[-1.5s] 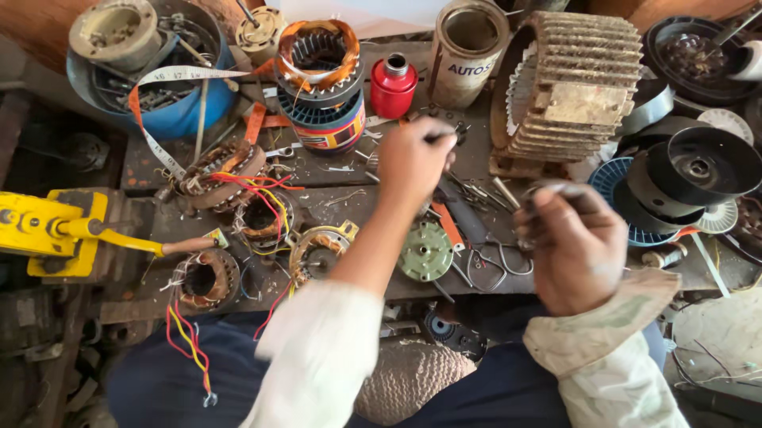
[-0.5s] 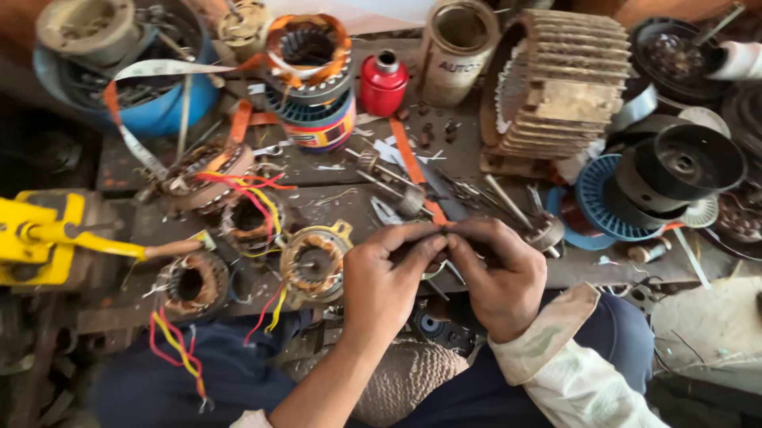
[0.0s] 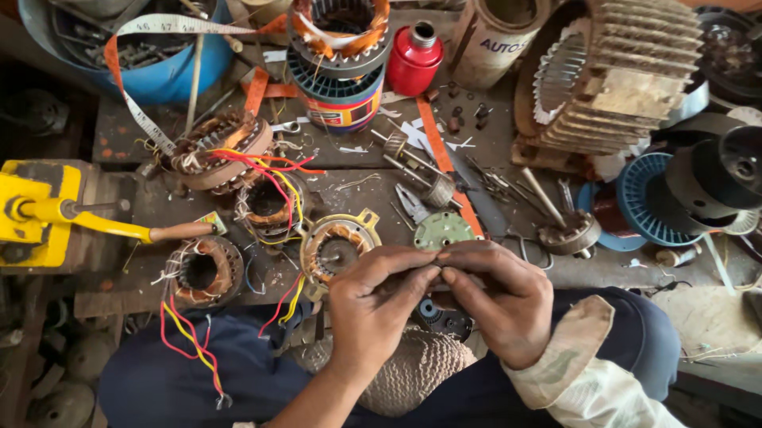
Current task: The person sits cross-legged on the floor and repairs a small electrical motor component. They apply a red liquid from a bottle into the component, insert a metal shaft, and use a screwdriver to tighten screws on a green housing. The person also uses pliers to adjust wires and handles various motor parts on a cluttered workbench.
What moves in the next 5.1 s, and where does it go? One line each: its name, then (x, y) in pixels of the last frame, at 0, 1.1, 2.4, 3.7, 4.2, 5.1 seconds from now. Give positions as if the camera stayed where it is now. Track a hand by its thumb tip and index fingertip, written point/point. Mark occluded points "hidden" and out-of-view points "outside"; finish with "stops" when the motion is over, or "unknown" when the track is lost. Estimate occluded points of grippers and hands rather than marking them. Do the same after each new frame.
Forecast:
left hand: (429, 271)/(428, 257) (378, 328)/(381, 314) (342, 267)/(342, 249) (357, 270)/(348, 248) (352, 271)/(348, 250) (361, 277)/(347, 245)
right hand: (451, 275)/(447, 261) (388, 325)/(385, 307) (352, 279)/(346, 249) (378, 278)/(334, 252) (365, 273)/(355, 255) (360, 272)/(354, 247)

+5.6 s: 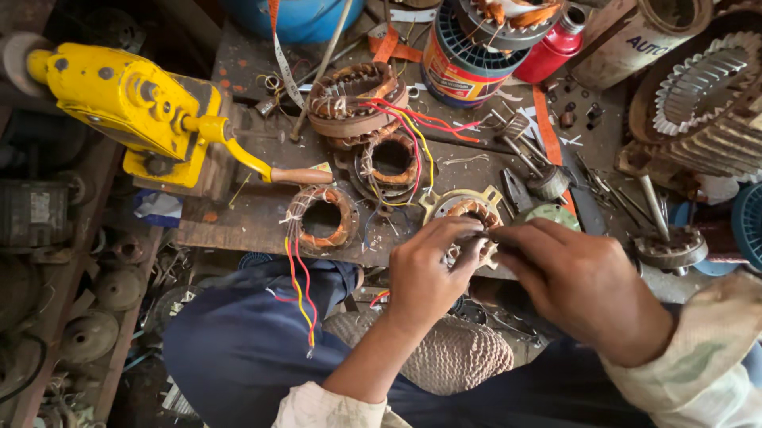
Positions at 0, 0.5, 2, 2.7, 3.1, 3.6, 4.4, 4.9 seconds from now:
small metal washer: (473, 229) (473, 228) hidden hidden hidden (492, 235) (489, 244) (488, 245)
left hand: (481, 243)/(476, 225) (476, 243)/(472, 207) (467, 234)/(466, 202) (465, 232)/(468, 205) (483, 239)/(484, 226) (478, 242)/(476, 233) (473, 248)/(473, 238) (475, 248)/(469, 242)
right hand: (494, 257)/(495, 228) (485, 244)/(493, 223) (506, 250)/(503, 223) (498, 256)/(496, 213) (503, 244)/(504, 219) (511, 235)/(499, 232) (500, 256)/(500, 238) (494, 252)/(492, 233)

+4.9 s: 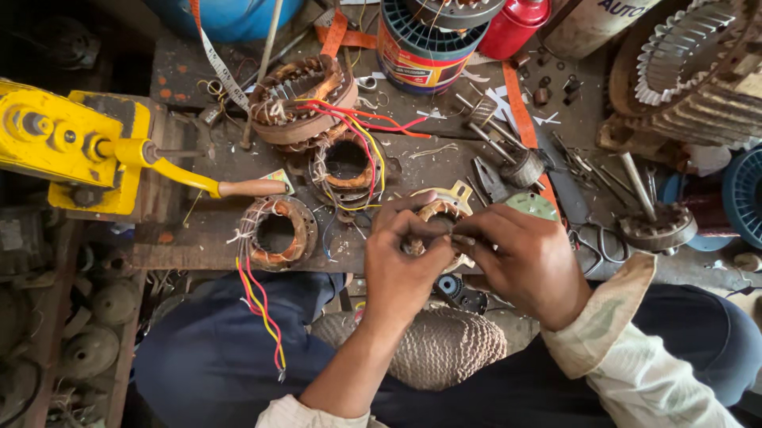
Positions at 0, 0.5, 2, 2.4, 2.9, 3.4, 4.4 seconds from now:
green motor end cover with shaft: (532, 207) (528, 228) (440, 242) (446, 257) (491, 306) (477, 264) (436, 237)
motor housing with copper stator and mounting tabs: (439, 219) (439, 219) (417, 213) (423, 224) (482, 253) (454, 226) (402, 208)
left hand: (446, 243)/(440, 238) (437, 239)/(435, 236) (427, 236)/(384, 210) (460, 269)/(404, 202) (485, 340)/(449, 219) (468, 276)/(425, 201) (437, 252)/(381, 186)
right hand: (465, 247)/(462, 228) (494, 241)/(506, 199) (428, 290)/(446, 194) (447, 309)/(466, 227) (513, 354)/(508, 213) (493, 276)/(495, 246) (512, 254)/(547, 225)

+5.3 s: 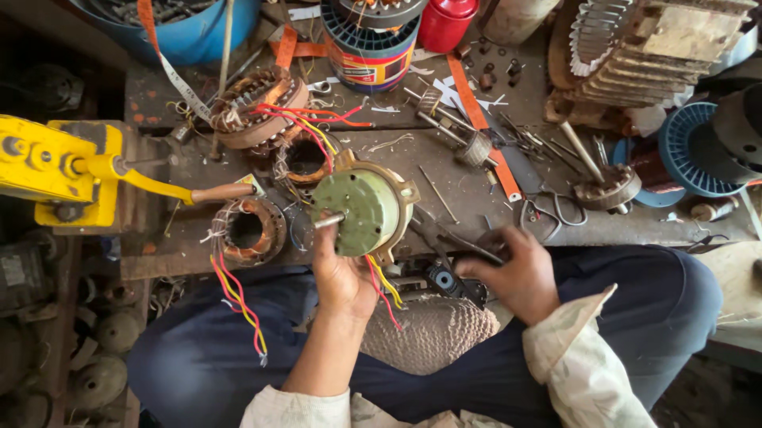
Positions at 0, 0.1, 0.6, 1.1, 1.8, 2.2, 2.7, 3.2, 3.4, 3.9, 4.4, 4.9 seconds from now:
green motor end cover with shaft: (357, 213) (357, 215) (369, 213) (377, 209) (409, 244) (401, 229) stops
motor housing with copper stator and mounting tabs: (396, 200) (399, 202) (409, 201) (409, 186) (379, 216) (376, 200) (376, 202) (377, 194) stops
metal pliers: (443, 238) (443, 241) (500, 238) (457, 228) (471, 242) (456, 194) (456, 186) stops
left hand: (326, 220)/(344, 201) (329, 221)/(346, 202) (341, 223)/(352, 203) (359, 225)/(361, 210) (425, 257)/(355, 192) (417, 241)/(353, 178) (404, 264)/(351, 176) (407, 261)/(354, 169) (405, 259)/(358, 170) (401, 255)/(355, 171) stops
right hand: (466, 264)/(488, 248) (465, 272)/(482, 265) (483, 294)/(494, 278) (445, 289)/(464, 265) (457, 294)/(472, 268) (479, 240)/(498, 200) (432, 248)/(427, 263) (430, 259)/(437, 248) (431, 259)/(435, 252) (446, 242)/(434, 283) (432, 260)/(438, 247) (444, 250)/(423, 271)

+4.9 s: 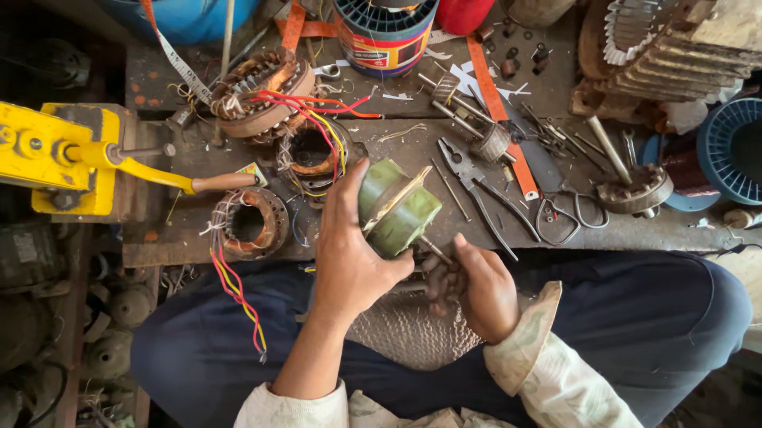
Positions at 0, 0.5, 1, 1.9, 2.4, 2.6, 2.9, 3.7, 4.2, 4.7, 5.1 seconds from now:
green motor end cover with shaft: (406, 222) (419, 213) (405, 204) (394, 199) (389, 202) (381, 201) (386, 204) (384, 197) (390, 204) (391, 210) (390, 213)
motor housing with copper stator and mounting tabs: (381, 187) (389, 189) (408, 172) (418, 184) (415, 190) (411, 182) (408, 182) (411, 184) (418, 191) (412, 190) (368, 204)
metal pliers: (469, 177) (469, 177) (470, 180) (492, 182) (523, 203) (431, 221) (454, 214) (528, 180) (496, 195) (495, 179) (537, 235)
left hand: (406, 249)/(359, 161) (406, 231)/(367, 165) (388, 204)/(377, 164) (403, 177)/(375, 148) (395, 183)/(372, 166) (392, 180)/(372, 166) (390, 181)/(369, 166) (393, 190)/(371, 170) (398, 205)/(366, 180) (328, 252)/(344, 250) (355, 253)/(367, 234)
right hand: (453, 246)/(430, 267) (430, 245)/(442, 235) (477, 231)/(500, 206) (490, 234)/(505, 192) (488, 243)/(525, 194) (460, 265)/(497, 200) (451, 269)/(488, 197) (438, 291)/(457, 210) (481, 273)/(498, 186) (492, 233)/(504, 183) (381, 265)/(408, 160)

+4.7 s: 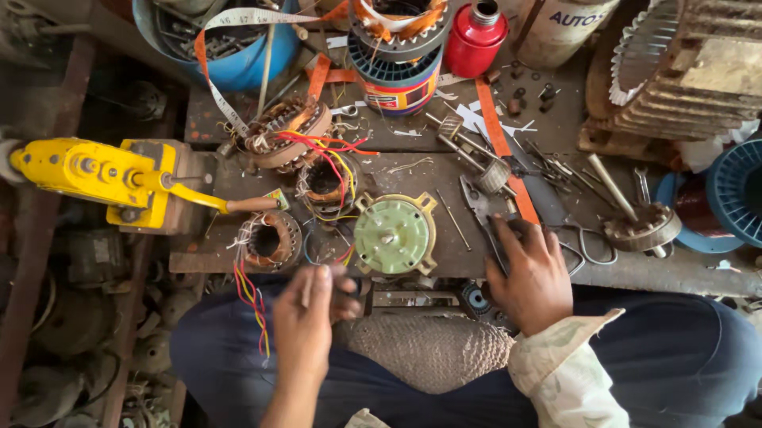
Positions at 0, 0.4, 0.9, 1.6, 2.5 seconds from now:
green motor end cover with shaft: (391, 235) (389, 238) (433, 229) (409, 239) (436, 281)
motor housing with copper stator and mounting tabs: (411, 218) (368, 229) (476, 218) (463, 244) (402, 236)
metal pliers: (485, 210) (503, 265) (503, 265) (503, 265) hidden
left hand: (329, 271)/(346, 270) (355, 274)/(371, 257) (468, 292)/(406, 248) (426, 287)/(355, 237) (342, 258)/(374, 208)
right hand: (487, 262)/(498, 214) (372, 286)/(396, 191) (453, 246)/(456, 192) (459, 298)/(464, 224) (387, 308)/(458, 250)

